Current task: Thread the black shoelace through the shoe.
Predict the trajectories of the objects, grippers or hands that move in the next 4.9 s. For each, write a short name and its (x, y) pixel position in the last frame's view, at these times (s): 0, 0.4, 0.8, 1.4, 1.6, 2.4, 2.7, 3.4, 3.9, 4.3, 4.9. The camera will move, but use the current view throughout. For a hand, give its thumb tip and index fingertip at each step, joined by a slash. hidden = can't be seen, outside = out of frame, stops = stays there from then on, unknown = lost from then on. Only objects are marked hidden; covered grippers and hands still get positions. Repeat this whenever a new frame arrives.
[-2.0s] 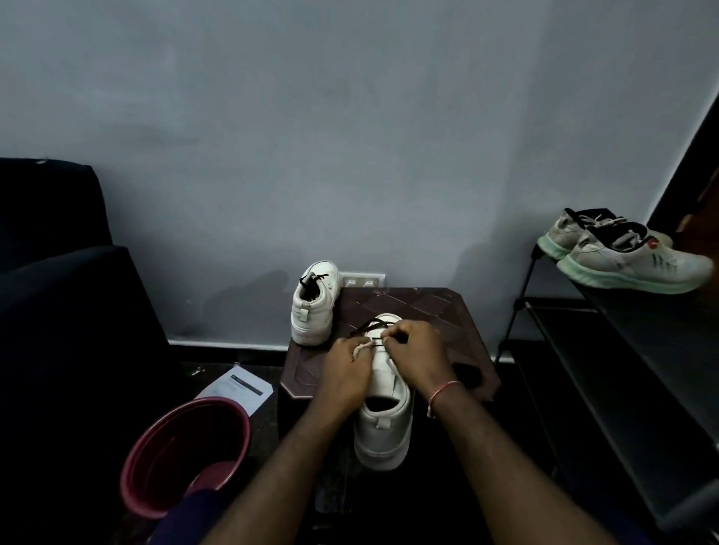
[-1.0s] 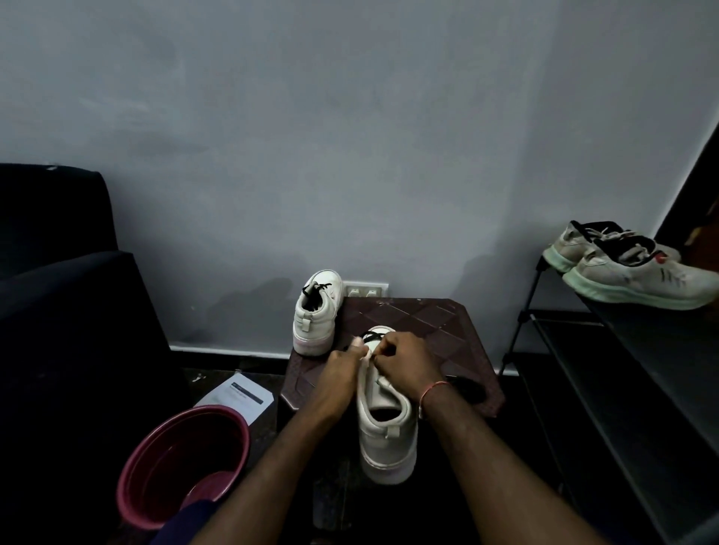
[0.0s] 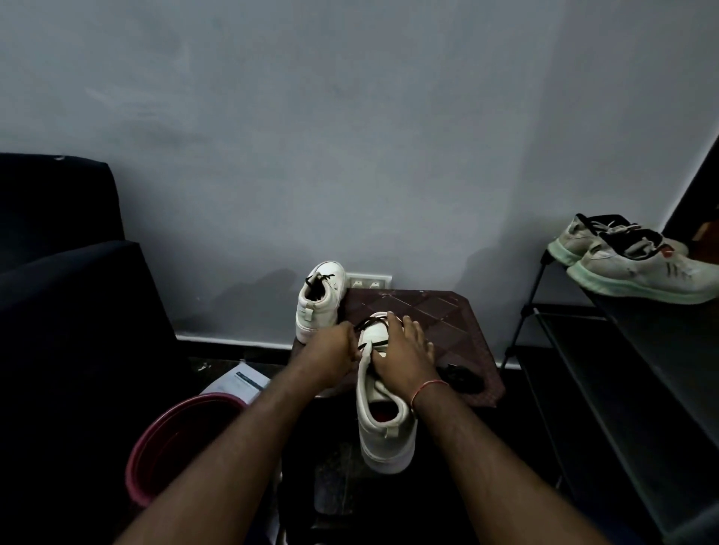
black shoelace: (366, 335) (357, 297) (369, 331) (385, 344) (393, 343) (384, 343) (361, 321) (418, 350) (435, 345) (430, 352) (383, 338)
left hand: (351, 355)/(354, 353) (332, 250)/(342, 252) (353, 343)/(344, 355) (359, 328)/(357, 337) (374, 331)/(367, 340) (374, 334)/(361, 346) (360, 294)/(354, 305) (367, 326)/(358, 337) (353, 312)/(353, 324) (364, 319)/(361, 321) (369, 329)/(355, 341)
right hand: (371, 347)/(390, 310) (372, 352)/(406, 316) (373, 347)/(387, 329) (399, 327)/(408, 329) (411, 330)/(416, 338) (385, 348)/(389, 338) (389, 341)/(395, 332) (442, 387)/(442, 366) (480, 303)/(471, 298) (489, 312)/(479, 305) (388, 340)/(394, 335)

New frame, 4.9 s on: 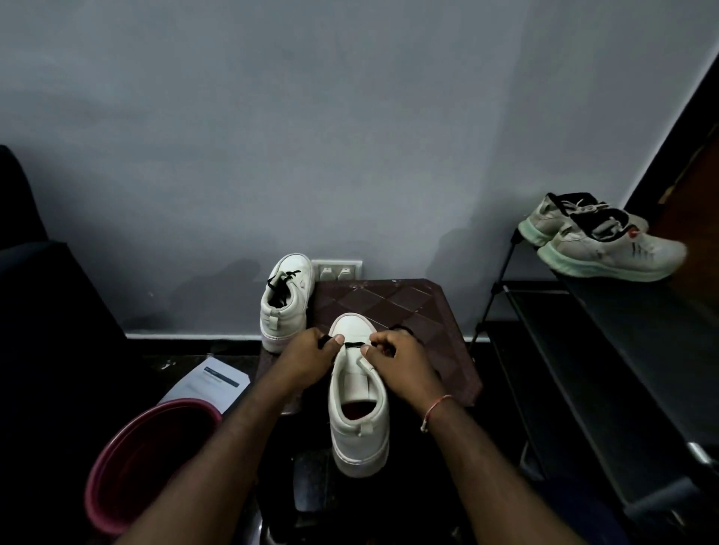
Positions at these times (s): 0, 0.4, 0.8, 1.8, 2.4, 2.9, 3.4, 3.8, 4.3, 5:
black shoelace: (356, 344) (354, 342) (354, 341) (371, 87) outside (364, 53) (364, 336) (361, 335) stops
left hand: (341, 335)/(326, 351) (334, 329)/(339, 352) (321, 331)/(331, 344) outside outside outside (340, 345)/(346, 346) (342, 337)/(339, 341) (322, 331)/(327, 342) (340, 333)/(339, 340)
right hand: (362, 346)/(368, 338) (362, 346)/(369, 337) (364, 347)/(369, 339) outside outside outside (391, 339)/(388, 347) (377, 344)/(373, 334) (377, 337)/(374, 337) (373, 332)/(373, 339)

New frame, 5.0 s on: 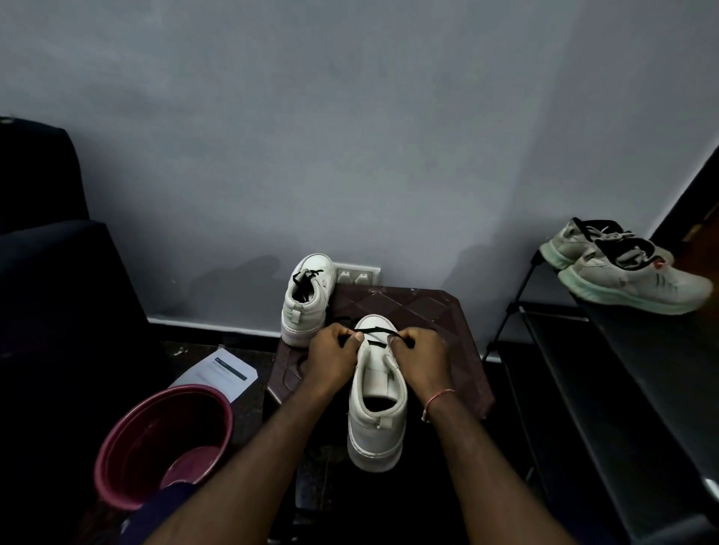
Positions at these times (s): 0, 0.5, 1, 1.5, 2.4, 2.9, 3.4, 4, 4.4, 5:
white sneaker: (376, 392) (376, 392) (382, 390) (375, 390) (381, 398) (379, 401) (374, 398) (376, 399) (390, 412) (393, 408)
black shoelace: (377, 334) (377, 334) (345, 339) (349, 344) (340, 356) (332, 358) (339, 357) (342, 350) (382, 356) (380, 345)
left hand: (359, 333)/(357, 340) (354, 333)/(350, 329) (378, 364)/(377, 353) (363, 416)/(361, 376) (367, 420)/(370, 375) (363, 408)/(360, 357) (361, 408)/(364, 358) (363, 390)/(352, 370) (362, 392)/(350, 374) (371, 394)/(371, 347)
right hand: (391, 336)/(390, 342) (402, 331)/(402, 343) (393, 323)/(381, 313) (391, 335)/(402, 326) (365, 359)/(365, 352) (367, 363)/(352, 344) (372, 373)/(366, 366) (370, 358)/(368, 366) (420, 294)/(418, 297) (385, 281)/(385, 287)

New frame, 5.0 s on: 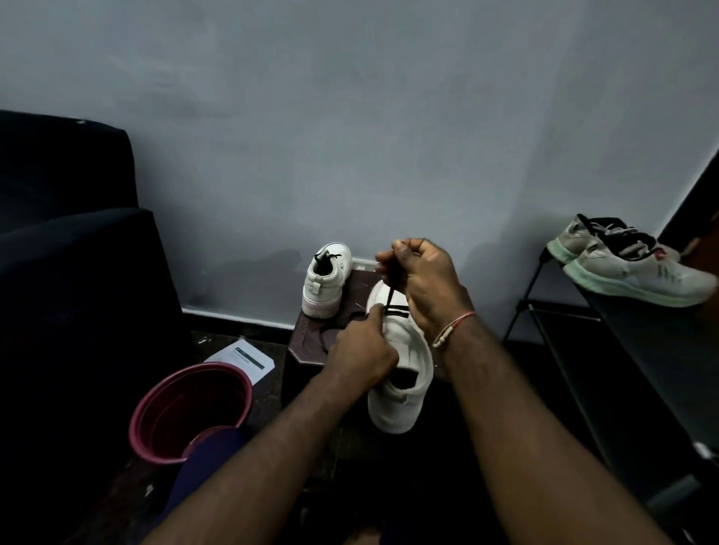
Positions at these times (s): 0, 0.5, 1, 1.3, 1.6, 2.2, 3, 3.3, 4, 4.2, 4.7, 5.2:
black shoelace: (390, 298) (390, 287) (388, 320) (392, 301) (362, 326) (391, 313) (403, 306) (404, 302) (407, 291) (412, 289) (404, 280) (397, 285)
left hand: (381, 346)/(382, 310) (376, 346)/(371, 308) (379, 353)/(374, 304) (385, 349)/(379, 301) (401, 351)/(383, 310) (389, 352)/(379, 308) (385, 351)/(379, 307) (383, 355)/(375, 311) (382, 345)/(372, 320) (381, 340)/(368, 331) (393, 331)/(378, 329) (392, 284)/(392, 282)
right hand: (396, 244)/(395, 247) (413, 199)/(416, 201) (406, 324)/(412, 327) (404, 252)/(397, 255) (400, 313)/(393, 312) (404, 259)/(415, 277) (424, 254)/(436, 281) (447, 228)/(442, 248) (436, 224)/(438, 230) (439, 258)/(425, 236) (434, 251)/(416, 250) (424, 256)/(407, 250)

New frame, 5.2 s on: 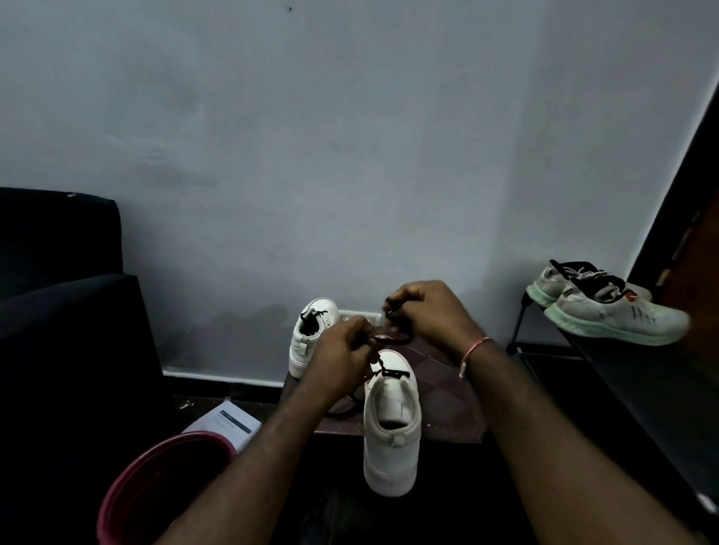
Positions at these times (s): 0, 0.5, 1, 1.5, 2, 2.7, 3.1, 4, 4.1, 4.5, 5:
black shoelace: (381, 346) (375, 341) (348, 368) (377, 366) (388, 378) (341, 396) (339, 395) (363, 389) (362, 387) (348, 393) (357, 391)
left hand: (376, 345)/(376, 343) (380, 343)/(341, 280) (338, 339)/(341, 322) (383, 338)/(382, 321) (393, 383)/(393, 385) (409, 386)/(409, 383) (406, 386)/(401, 386) (409, 382)/(404, 366) (410, 386)/(411, 363) (407, 389)/(412, 370) (406, 387)/(404, 376)
right hand: (406, 316)/(389, 312) (402, 314)/(375, 309) (399, 315)/(391, 287) (384, 329)/(372, 297) (406, 387)/(401, 386) (424, 399)/(412, 385) (415, 396)/(408, 384) (456, 358)/(450, 358) (486, 338)/(482, 338) (423, 389)/(421, 392) (427, 354)/(421, 362)

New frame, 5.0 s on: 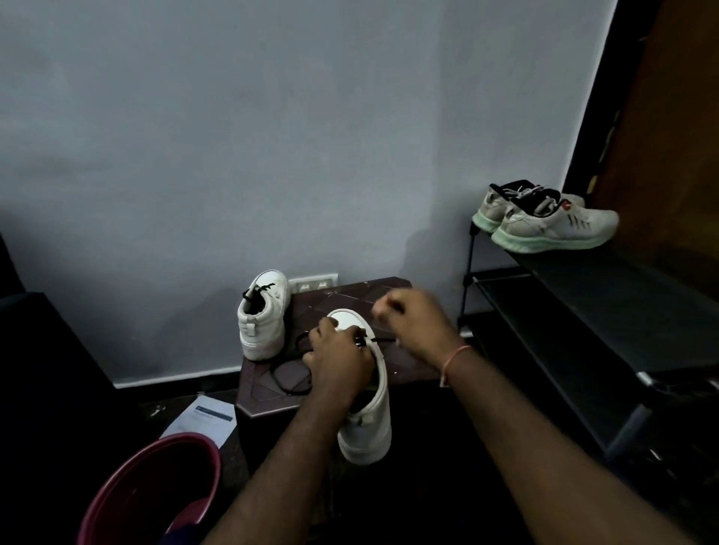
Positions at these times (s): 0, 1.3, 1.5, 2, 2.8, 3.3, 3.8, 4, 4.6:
white sneaker: (362, 387) (365, 381) (365, 381) (360, 380) (342, 376) stops
black shoelace: (313, 360) (368, 338) (360, 342) (364, 337) (351, 342) (346, 330) (326, 334) (292, 341) (322, 260)
left hand: (365, 343)/(362, 332) (359, 347)/(352, 332) (369, 346)/(350, 319) (371, 341)/(343, 314) (333, 355)/(335, 349) (300, 352)/(298, 342) (276, 347)/(283, 347) (287, 303)/(294, 307) (294, 251)/(288, 220)
right hand: (378, 305)/(374, 315) (402, 287)/(405, 302) (380, 347)/(403, 368) (401, 290)/(412, 310) (379, 331)/(382, 349) (390, 312)/(402, 337) (368, 302)/(373, 299) (315, 316)/(312, 287) (425, 228)/(409, 235)

